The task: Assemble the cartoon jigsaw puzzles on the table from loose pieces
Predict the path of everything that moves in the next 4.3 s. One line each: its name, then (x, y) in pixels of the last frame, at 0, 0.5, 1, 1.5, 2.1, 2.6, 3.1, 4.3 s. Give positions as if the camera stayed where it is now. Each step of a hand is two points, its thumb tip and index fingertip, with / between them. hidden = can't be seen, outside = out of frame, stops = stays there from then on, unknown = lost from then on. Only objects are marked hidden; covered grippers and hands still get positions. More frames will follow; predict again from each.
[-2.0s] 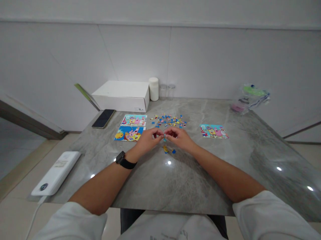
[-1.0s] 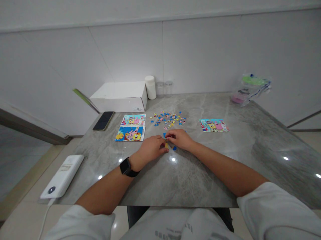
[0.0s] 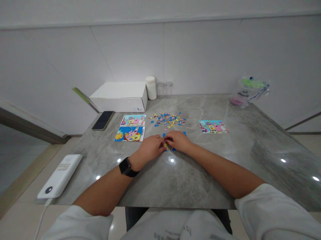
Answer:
right hand: (167, 141)/(164, 142) (168, 138)/(164, 137) (166, 139)/(164, 138) (166, 139)/(165, 139) (166, 140)/(165, 140) (167, 140)/(165, 140) (169, 138)/(163, 137) (186, 119)/(182, 118)

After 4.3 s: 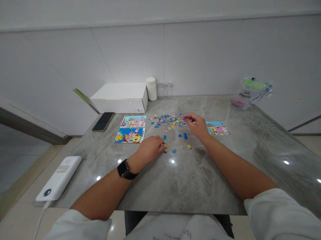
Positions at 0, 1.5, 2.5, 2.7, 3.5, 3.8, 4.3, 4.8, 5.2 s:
yellow patterned puzzle piece: hidden (160, 111) (177, 122) (177, 124) (181, 131) (181, 138) (180, 136) (179, 137) (178, 140)
left hand: (166, 147)/(164, 146) (160, 112)/(159, 112) (178, 126)/(173, 129) (177, 129)/(174, 131) (172, 138)/(174, 140) (168, 143)/(169, 143) (178, 136)/(177, 138) (176, 136)/(176, 139) (175, 139)/(175, 142)
right hand: (187, 121)/(183, 119) (186, 122)/(181, 121) (177, 121)/(178, 124) (178, 123)/(179, 126) (181, 130)/(184, 132) (181, 137)/(184, 139) (180, 134)/(182, 137) (179, 136)/(182, 139) (181, 140)/(181, 142)

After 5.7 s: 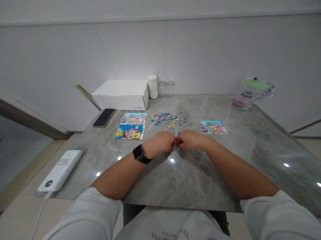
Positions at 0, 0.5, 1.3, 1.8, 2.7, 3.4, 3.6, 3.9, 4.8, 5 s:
left hand: (173, 149)/(171, 147) (173, 148)/(172, 146) (169, 137)/(167, 137) (147, 116)/(147, 116) (151, 122)/(152, 121) (150, 120)/(149, 120) (150, 120)/(151, 119) (151, 122)/(152, 122) (151, 122)/(151, 122) (150, 120)/(150, 120)
right hand: (179, 146)/(178, 148) (180, 146)/(180, 146) (179, 137)/(181, 139) (186, 118)/(185, 119) (183, 121)/(182, 122) stops

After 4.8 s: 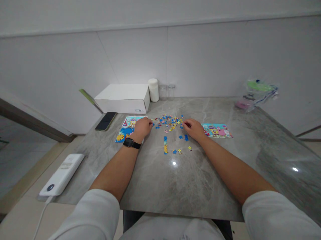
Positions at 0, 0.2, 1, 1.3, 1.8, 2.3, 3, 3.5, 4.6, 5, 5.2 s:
yellow puzzle piece: hidden hidden hidden hidden (180, 122) (179, 114) stops
left hand: (152, 125)/(152, 125) (151, 124)/(151, 123) (171, 113)/(170, 113) (165, 113)/(164, 112) (159, 113)/(157, 112) (167, 114)/(166, 113) (178, 115)/(175, 117) (179, 119)/(177, 119) (177, 118)/(175, 121) stops
right hand: (183, 125)/(183, 126) (183, 125)/(183, 126) (184, 122)/(183, 125) (189, 116)/(187, 116) (178, 123)/(179, 124) (180, 113)/(180, 116) (184, 111)/(181, 117) stops

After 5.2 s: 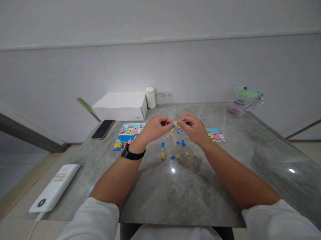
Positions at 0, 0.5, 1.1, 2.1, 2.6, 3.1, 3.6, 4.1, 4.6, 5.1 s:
yellow puzzle piece: (176, 123) (176, 122) (174, 125) (174, 126) (184, 134) (182, 156) stops
left hand: (173, 125)/(172, 128) (173, 124)/(172, 127) (174, 123)/(171, 126) (175, 126)/(171, 129) (172, 139)/(172, 139) (174, 162)/(176, 160) (175, 164)/(179, 161) stops
right hand: (179, 120)/(179, 125) (177, 123)/(178, 126) (175, 125)/(177, 128) (175, 127)/(176, 128) (185, 135)/(185, 135) (183, 154)/(183, 154) (183, 155)/(182, 154) (183, 157)/(182, 156) stops

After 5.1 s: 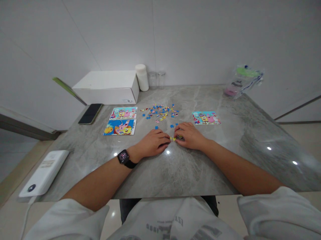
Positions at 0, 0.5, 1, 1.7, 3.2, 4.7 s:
yellow multicolored puzzle piece: hidden hidden hidden hidden (167, 112) (177, 127)
left hand: (168, 146)/(172, 144) (168, 146)/(172, 144) (168, 146)/(171, 145) (146, 118)/(148, 111) (153, 126)/(157, 121) (173, 144)/(174, 135)
right hand: (176, 140)/(175, 138) (175, 141)/(175, 138) (175, 140)/(176, 138) (182, 124)/(179, 123) (170, 116)/(169, 115) (180, 126)/(178, 127)

